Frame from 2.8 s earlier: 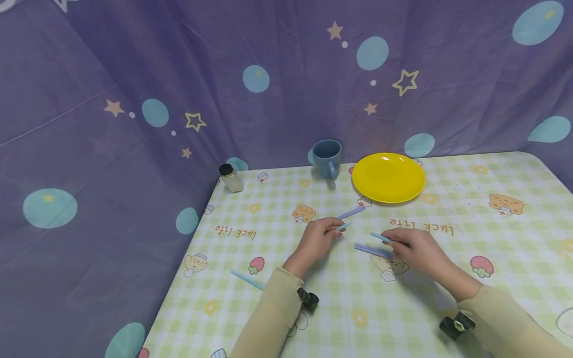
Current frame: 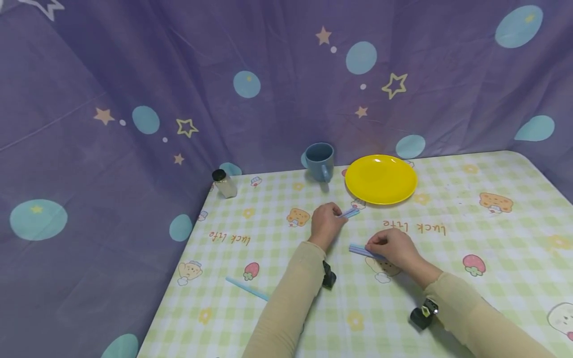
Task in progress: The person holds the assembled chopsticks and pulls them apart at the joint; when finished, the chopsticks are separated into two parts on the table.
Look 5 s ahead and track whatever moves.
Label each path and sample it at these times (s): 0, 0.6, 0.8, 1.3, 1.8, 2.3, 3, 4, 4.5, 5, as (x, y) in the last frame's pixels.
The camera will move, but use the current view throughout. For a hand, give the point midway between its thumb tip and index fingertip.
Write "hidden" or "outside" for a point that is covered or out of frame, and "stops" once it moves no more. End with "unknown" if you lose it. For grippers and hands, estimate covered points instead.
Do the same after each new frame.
light blue chopstick tip half: (237, 283) (237, 283) (237, 283) (237, 283) (237, 283) (237, 283) (242, 287) (267, 279) (299, 268) (325, 260)
light blue chopstick handle half: (261, 294) (261, 294) (261, 294) (261, 294) (261, 294) (261, 294) (265, 300) (294, 273) (332, 262) (355, 258)
left hand: (337, 217) (329, 215) (320, 216) (295, 231) (268, 253) (250, 285) (248, 292) (270, 281) (296, 271) (327, 262)
right hand: (360, 249) (360, 246) (358, 244) (334, 252) (313, 266) (288, 296) (277, 305) (305, 274) (339, 263) (353, 262)

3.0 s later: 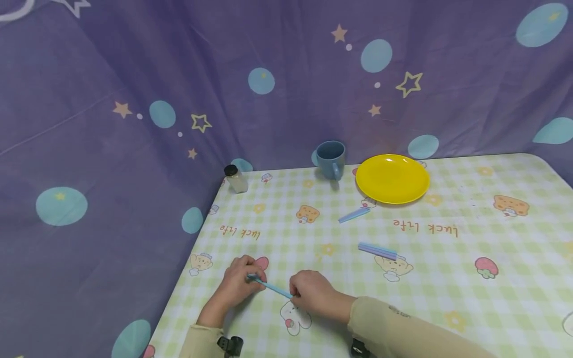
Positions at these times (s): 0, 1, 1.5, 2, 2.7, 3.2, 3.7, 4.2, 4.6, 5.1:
light blue chopstick tip half: (257, 280) (282, 273) (315, 264) (340, 257) (350, 256) (349, 257) (350, 256) (350, 257) (347, 253) (338, 238)
light blue chopstick handle half: (282, 293) (313, 269) (350, 259) (374, 257) (383, 255) (382, 257) (383, 255) (383, 256) (394, 248) (402, 240)
left hand: (258, 285) (280, 275) (307, 267) (337, 259) (355, 258) (355, 259) (354, 258) (354, 257) (347, 254) (336, 236)
right hand: (286, 300) (316, 271) (350, 261) (364, 261) (361, 260) (361, 260) (361, 260) (363, 259) (374, 251) (389, 238)

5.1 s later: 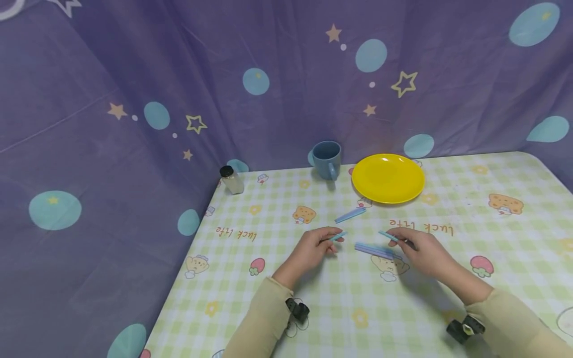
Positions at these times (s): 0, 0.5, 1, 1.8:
light blue chopstick tip half: (333, 239) (339, 224) (348, 218) hidden
light blue chopstick handle half: (397, 240) (382, 236) (375, 240) hidden
left hand: (332, 237) (335, 226) (341, 222) unknown
right hand: (385, 237) (377, 239) (369, 241) unknown

